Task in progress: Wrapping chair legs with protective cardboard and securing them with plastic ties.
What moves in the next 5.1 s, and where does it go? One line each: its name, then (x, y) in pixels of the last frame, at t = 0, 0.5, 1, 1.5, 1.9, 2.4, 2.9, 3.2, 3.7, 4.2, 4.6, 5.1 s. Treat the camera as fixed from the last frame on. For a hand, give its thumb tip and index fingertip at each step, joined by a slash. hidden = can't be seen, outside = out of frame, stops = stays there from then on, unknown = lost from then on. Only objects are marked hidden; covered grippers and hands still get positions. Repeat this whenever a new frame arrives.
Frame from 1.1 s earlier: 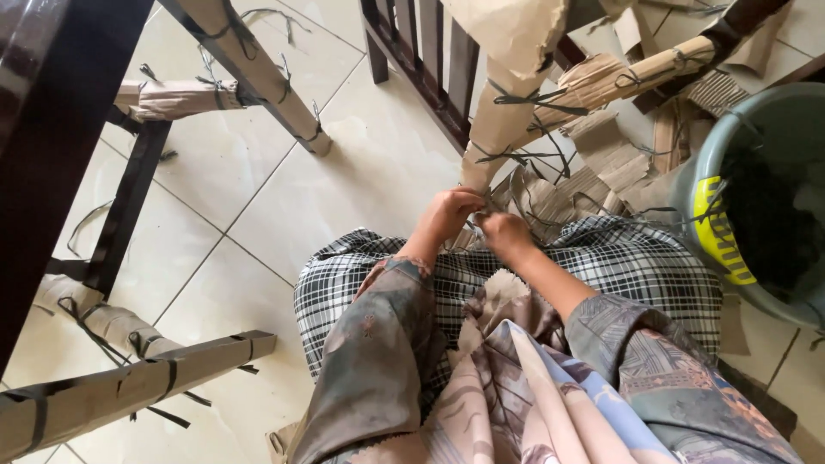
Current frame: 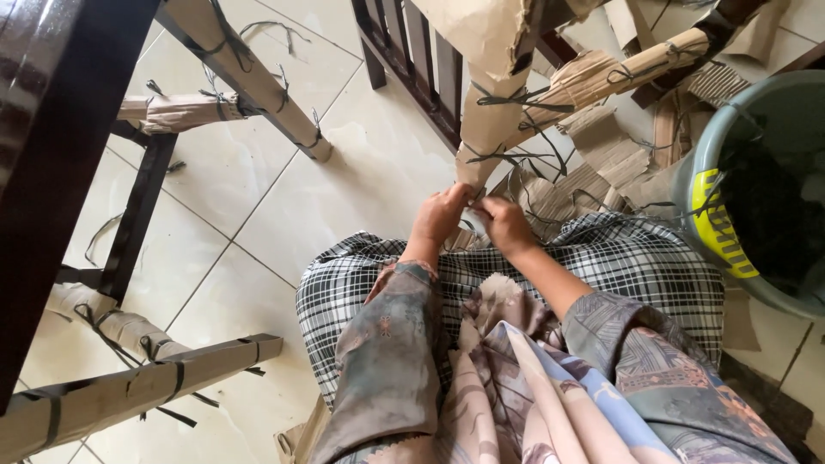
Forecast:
black plastic tie: (473, 202) (471, 196) (463, 197) (457, 209) (458, 196) (465, 194) (467, 191) (466, 192) (473, 193) (469, 196) (470, 195) (471, 189)
left hand: (470, 199)/(471, 194) (465, 195)/(467, 190) (469, 190)/(458, 186) (447, 210)/(446, 207) (468, 204)/(471, 209) (447, 197)/(456, 203) (472, 200)/(467, 202) (470, 202)/(460, 200) (468, 198)/(463, 198) stops
right hand: (470, 214)/(473, 213) (473, 207)/(468, 207) (467, 202)/(469, 203) (474, 207)/(470, 204) (475, 204)/(470, 203) (494, 195)/(487, 196) (492, 193)/(486, 192) (489, 196)/(485, 195) (488, 197)/(486, 195) (467, 216)/(472, 208) (471, 212)/(474, 204) (475, 200)/(472, 197)

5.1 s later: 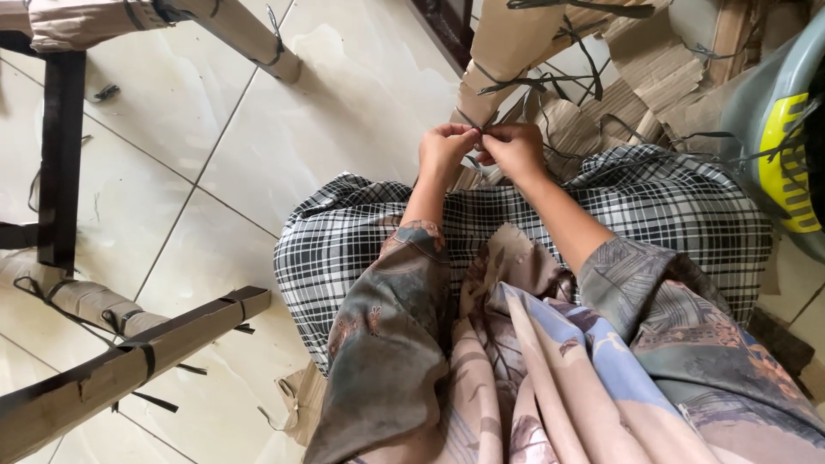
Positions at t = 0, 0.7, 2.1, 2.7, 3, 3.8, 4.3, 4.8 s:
black plastic tie: (478, 128) (476, 129) (477, 127) (482, 131) (496, 131) (496, 131) hidden hidden
left hand: (478, 135)/(474, 131) (480, 138)/(475, 137) (464, 128)/(461, 128) (479, 150)/(470, 141) (476, 122)/(451, 91) (479, 102)/(455, 73) (464, 104)/(462, 72) (462, 104)/(467, 87)
right hand: (482, 136)/(478, 132) (484, 132)/(481, 134) (489, 135)/(489, 139) (545, 166)/(549, 155) (547, 142)/(558, 129) (513, 186)/(510, 186) (518, 161)/(528, 139) (476, 29)/outside

